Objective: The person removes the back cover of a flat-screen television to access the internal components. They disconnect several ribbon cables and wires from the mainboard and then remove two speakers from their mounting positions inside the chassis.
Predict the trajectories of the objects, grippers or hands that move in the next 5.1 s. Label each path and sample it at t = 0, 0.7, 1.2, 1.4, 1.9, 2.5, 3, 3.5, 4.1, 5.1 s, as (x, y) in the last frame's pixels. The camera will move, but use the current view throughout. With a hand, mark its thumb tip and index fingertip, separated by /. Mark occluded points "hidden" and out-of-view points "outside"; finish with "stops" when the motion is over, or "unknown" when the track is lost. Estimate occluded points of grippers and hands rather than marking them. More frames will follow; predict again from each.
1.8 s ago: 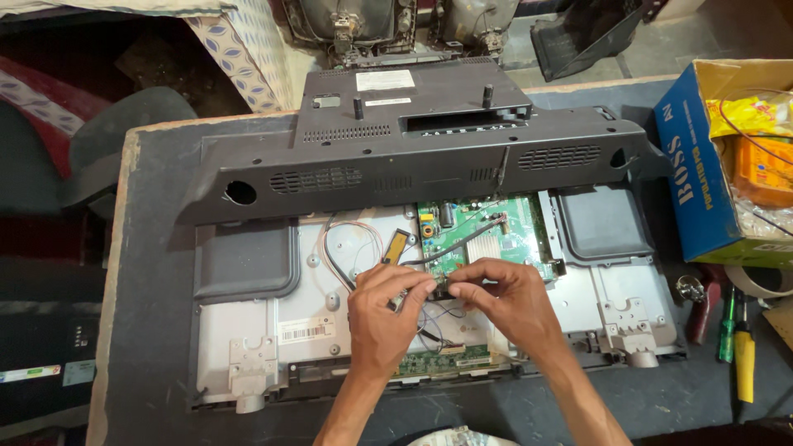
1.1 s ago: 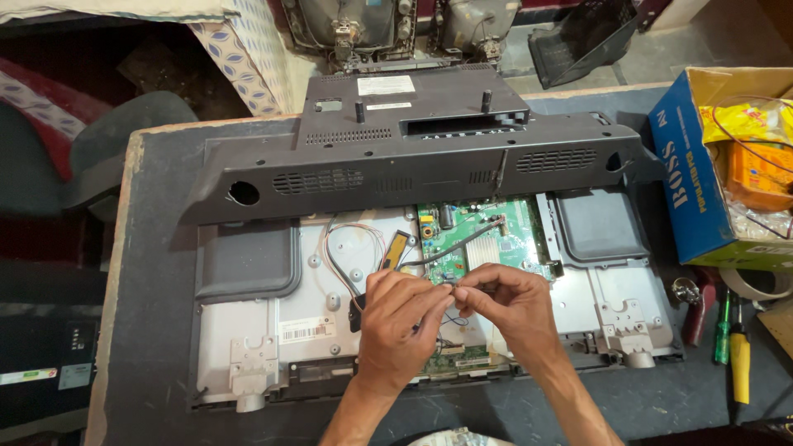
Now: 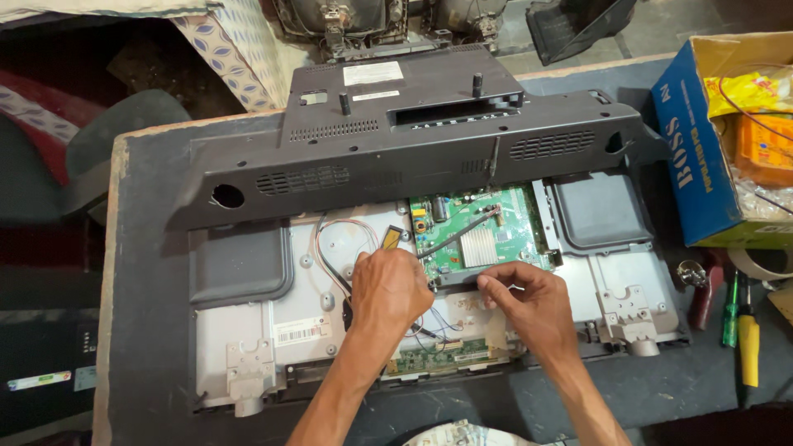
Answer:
bundle of thin coloured wires with connector: (430, 310) (422, 311) (423, 306) (422, 307) (426, 309) (421, 313) (417, 318) stops
right hand: (482, 280)/(480, 281) (482, 277)/(479, 277) (445, 287)/(442, 276) (442, 286)/(442, 278) (444, 279)/(442, 277) (449, 280)/(444, 273) (449, 273)/(445, 270) (442, 265)/(442, 262) (436, 270)/(441, 259) (429, 264)/(432, 255)

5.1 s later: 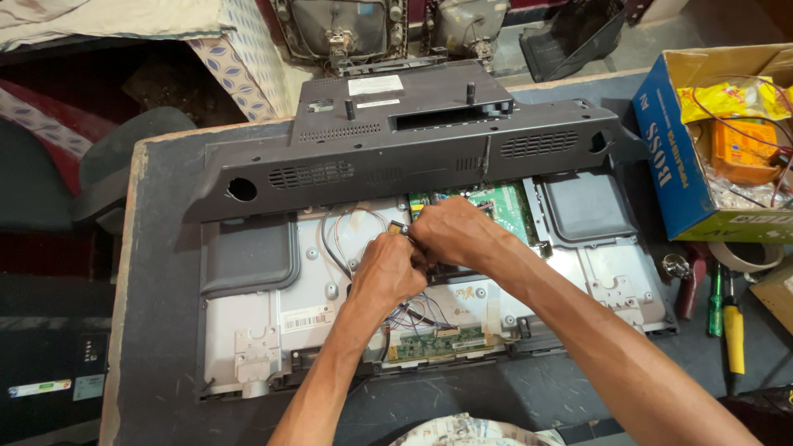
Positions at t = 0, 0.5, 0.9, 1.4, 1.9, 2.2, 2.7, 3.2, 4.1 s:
left hand: (414, 265)/(423, 262) (404, 270)/(417, 261) (406, 271)/(414, 264) (396, 281)/(409, 270) (406, 268)/(417, 266) (405, 269)/(417, 270) (408, 272)/(419, 268) (401, 280)/(421, 267) (412, 264)/(423, 255)
right hand: (430, 253)/(433, 245) (425, 253)/(431, 247) (428, 250)/(432, 248) (429, 256)/(432, 245) (432, 259)/(430, 246) (492, 222)/(498, 197) (626, 292)/(630, 254) (458, 255)/(451, 242) (438, 264)/(437, 256)

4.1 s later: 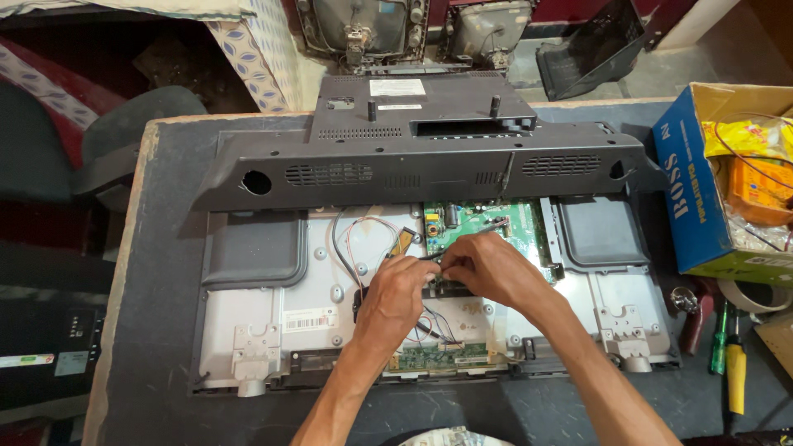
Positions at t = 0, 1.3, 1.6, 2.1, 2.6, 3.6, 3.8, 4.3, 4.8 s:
left hand: (422, 273)/(435, 265) (424, 279)/(436, 274) (424, 279)/(435, 275) (424, 277)/(433, 275) (435, 274)/(437, 269) (433, 286)/(435, 277) (432, 289)/(434, 282) (433, 279)/(429, 279) (426, 273)/(425, 278)
right hand: (449, 275)/(448, 266) (464, 266)/(458, 262) (480, 275)/(457, 270) (480, 280)/(455, 271) (459, 274)/(455, 268) (455, 274)/(453, 270) (457, 279)/(452, 275) (467, 273)/(458, 266) (476, 281)/(457, 271)

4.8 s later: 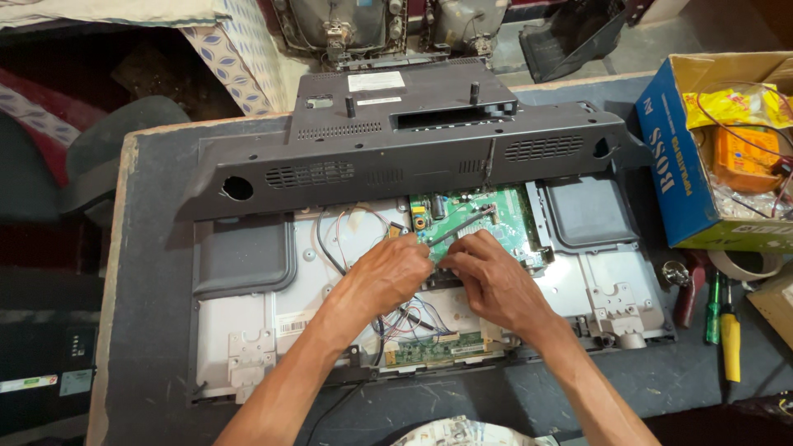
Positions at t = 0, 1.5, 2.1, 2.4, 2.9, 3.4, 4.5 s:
left hand: (415, 268)/(415, 274) (415, 269)/(415, 274) (415, 270)/(415, 274) (416, 271)/(420, 266) (415, 264)/(422, 258) (419, 261)/(423, 260) (416, 268)/(421, 269)

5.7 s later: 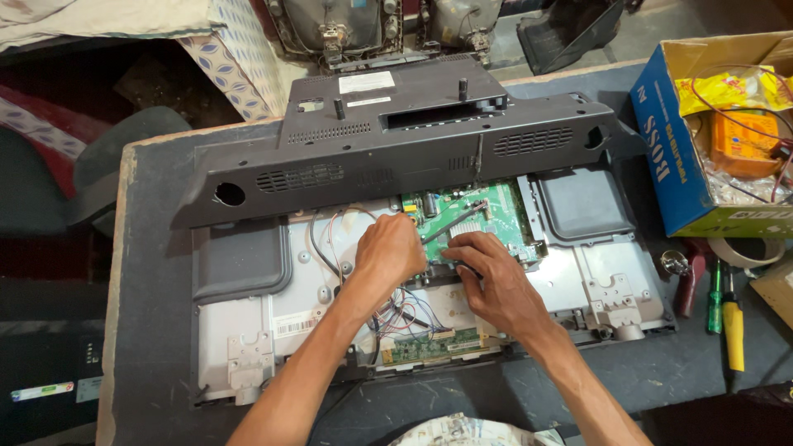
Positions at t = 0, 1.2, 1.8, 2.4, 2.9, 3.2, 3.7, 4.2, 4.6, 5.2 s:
bundle of thin coloured wires with connector: (399, 301) (400, 301) (400, 299) (386, 300) (374, 307) (372, 311) (330, 328) (328, 379) (365, 342) (375, 330)
left hand: (414, 252)/(406, 248) (423, 268)/(411, 246) (420, 267)/(410, 248) (357, 286)/(372, 273) (333, 334)/(318, 274) (347, 315)/(340, 292) (235, 343)/(232, 334) (224, 436)/(224, 426) (324, 319)/(336, 301) (211, 382)/(206, 363)
right hand: (462, 271)/(445, 253) (466, 269)/(451, 254) (464, 268)/(451, 252) (476, 272)/(464, 257) (424, 339)/(412, 326) (417, 373)/(406, 363) (389, 371)/(396, 314) (374, 405)/(371, 396) (369, 405)/(362, 403) (390, 341)/(367, 320)

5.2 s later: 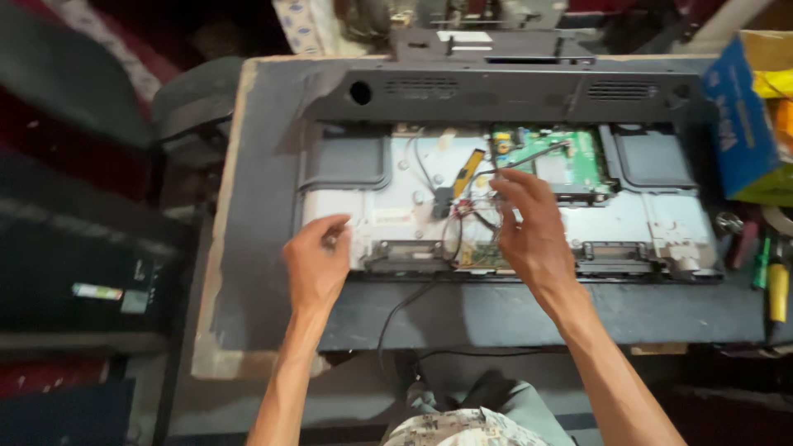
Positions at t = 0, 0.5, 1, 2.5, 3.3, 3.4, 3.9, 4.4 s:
bundle of thin coloured wires with connector: (477, 217) (489, 236) stops
small metal-framed speaker: hidden (339, 361) hidden hidden (408, 394) (410, 366) (458, 320) (483, 316)
small metal-framed speaker: hidden (415, 369) hidden (425, 387) (505, 384) (547, 361) (613, 276) (623, 253)
left hand: (345, 231)/(343, 216) (373, 403)/(367, 388) (409, 349)/(404, 343) (400, 386)/(386, 367) (399, 402)/(400, 390) (393, 388)/(403, 361) (439, 330)/(453, 315) (458, 324)/(478, 305)
right hand: (506, 206)/(494, 183) (500, 402)/(489, 398) (422, 383)/(425, 350) (438, 395)/(438, 369) (528, 383)/(529, 364) (560, 376)/(559, 348) (633, 283)/(617, 269) (624, 266)/(631, 245)

